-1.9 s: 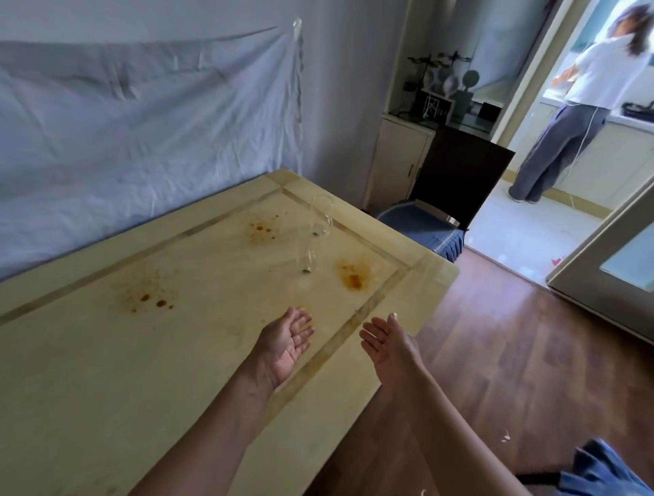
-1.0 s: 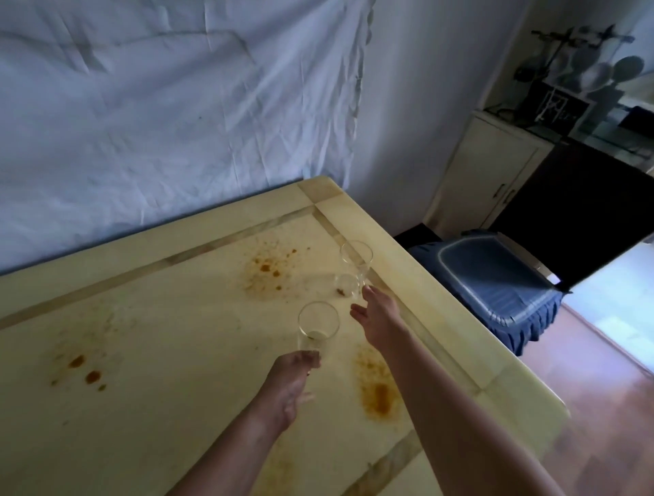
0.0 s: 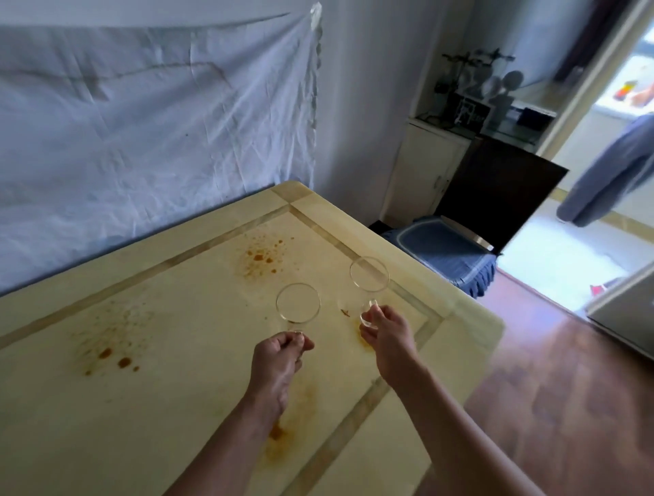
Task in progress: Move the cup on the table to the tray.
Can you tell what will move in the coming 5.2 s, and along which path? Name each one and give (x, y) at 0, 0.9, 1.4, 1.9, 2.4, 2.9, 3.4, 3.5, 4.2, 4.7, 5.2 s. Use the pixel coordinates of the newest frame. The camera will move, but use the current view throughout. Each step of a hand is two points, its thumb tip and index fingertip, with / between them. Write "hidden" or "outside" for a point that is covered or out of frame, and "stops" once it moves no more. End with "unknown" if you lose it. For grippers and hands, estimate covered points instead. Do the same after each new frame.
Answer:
clear glass mug: (297, 310) outside hidden hidden hidden hidden hidden hidden hidden hidden hidden
left hand: (301, 338)/(312, 339) outside unknown

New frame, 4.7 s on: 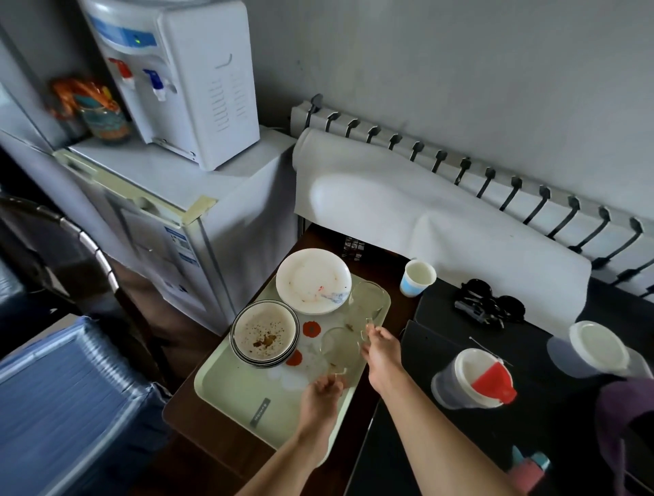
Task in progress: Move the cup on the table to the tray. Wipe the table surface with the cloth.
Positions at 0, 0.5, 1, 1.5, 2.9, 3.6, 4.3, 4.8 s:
clear glass mug: (338, 352) (321, 388) hidden hidden hidden hidden hidden hidden
left hand: (339, 383)/(352, 381) (187, 291)/(211, 299) outside unknown
right hand: (368, 329)/(364, 327) (315, 272)/(307, 269) outside unknown

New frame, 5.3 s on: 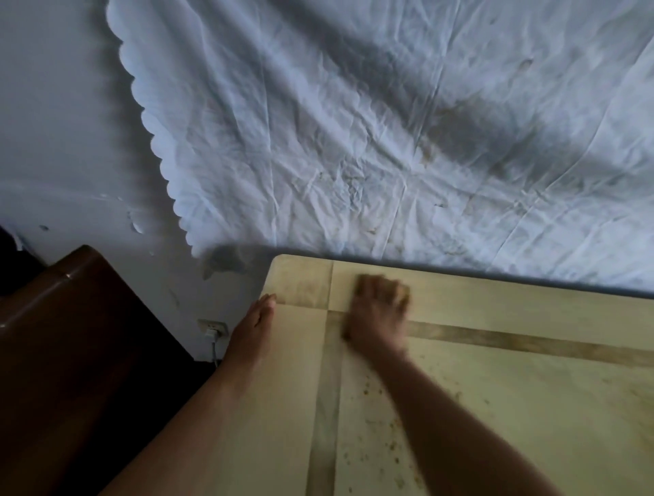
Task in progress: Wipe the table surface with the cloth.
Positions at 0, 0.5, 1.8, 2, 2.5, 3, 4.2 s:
yellow-brown cloth: (378, 305) (459, 380) outside outside hidden hidden hidden
left hand: (269, 301)/(276, 292) (252, 362)/(256, 344) outside/(206, 466) outside outside outside unknown
right hand: (356, 321)/(371, 275) (414, 374)/(417, 325) outside/(553, 474) outside outside outside unknown

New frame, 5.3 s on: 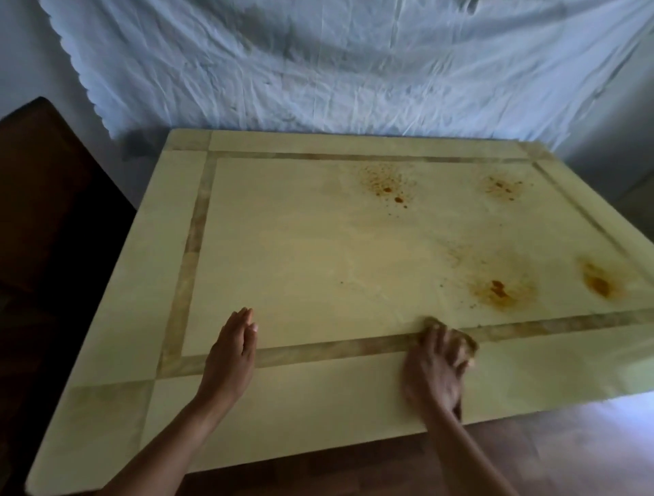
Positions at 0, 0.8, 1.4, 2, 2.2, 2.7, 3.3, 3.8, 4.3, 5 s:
yellow-brown cloth: (446, 360) (458, 307) (324, 269) (345, 242) (281, 254) (430, 217) (319, 187) (405, 180) (325, 158) (307, 149)
left hand: (254, 326)/(250, 306) (294, 297)/(287, 290) (301, 249)/(293, 241) (302, 213)/(295, 219) (299, 195)/(292, 193) (301, 197)/(295, 193) (295, 171)/(289, 167) (307, 168)/(300, 164) (303, 149)/(295, 149) (315, 161)/(310, 171)
right hand: (420, 344)/(444, 320) (440, 301)/(451, 279) (300, 284)/(295, 256) (328, 238)/(332, 217) (263, 258)/(269, 233) (416, 209)/(426, 195) (300, 195)/(297, 170) (388, 174)/(394, 159) (311, 160)/(306, 143) (295, 149)/(288, 142)

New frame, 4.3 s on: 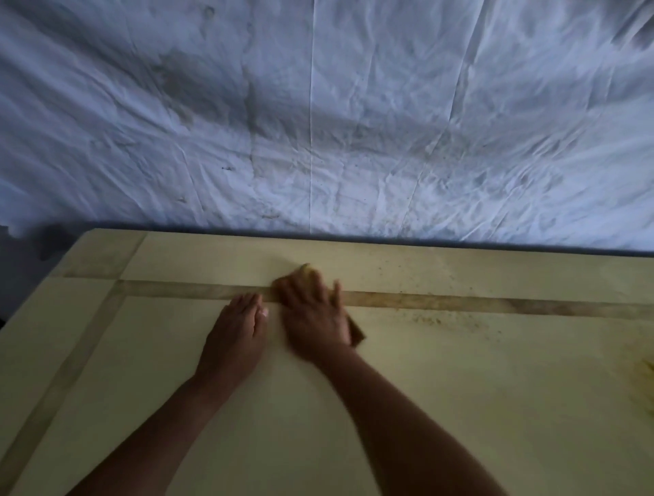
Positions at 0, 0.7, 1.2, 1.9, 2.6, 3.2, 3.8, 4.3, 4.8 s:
yellow-brown cloth: (314, 305) (288, 277) (460, 271) (489, 325) (584, 282) (492, 402) outside outside outside
left hand: (264, 304)/(258, 290) (286, 325)/(282, 331) (353, 290)/(346, 273) (397, 313)/(391, 293) (395, 314)/(395, 291) (444, 382)/(432, 345) outside/(420, 454) outside outside
right hand: (287, 310)/(282, 275) (263, 282)/(259, 262) (438, 263)/(440, 241) (467, 320)/(471, 288) (567, 276)/(570, 254) (472, 413)/(457, 362) outside outside outside

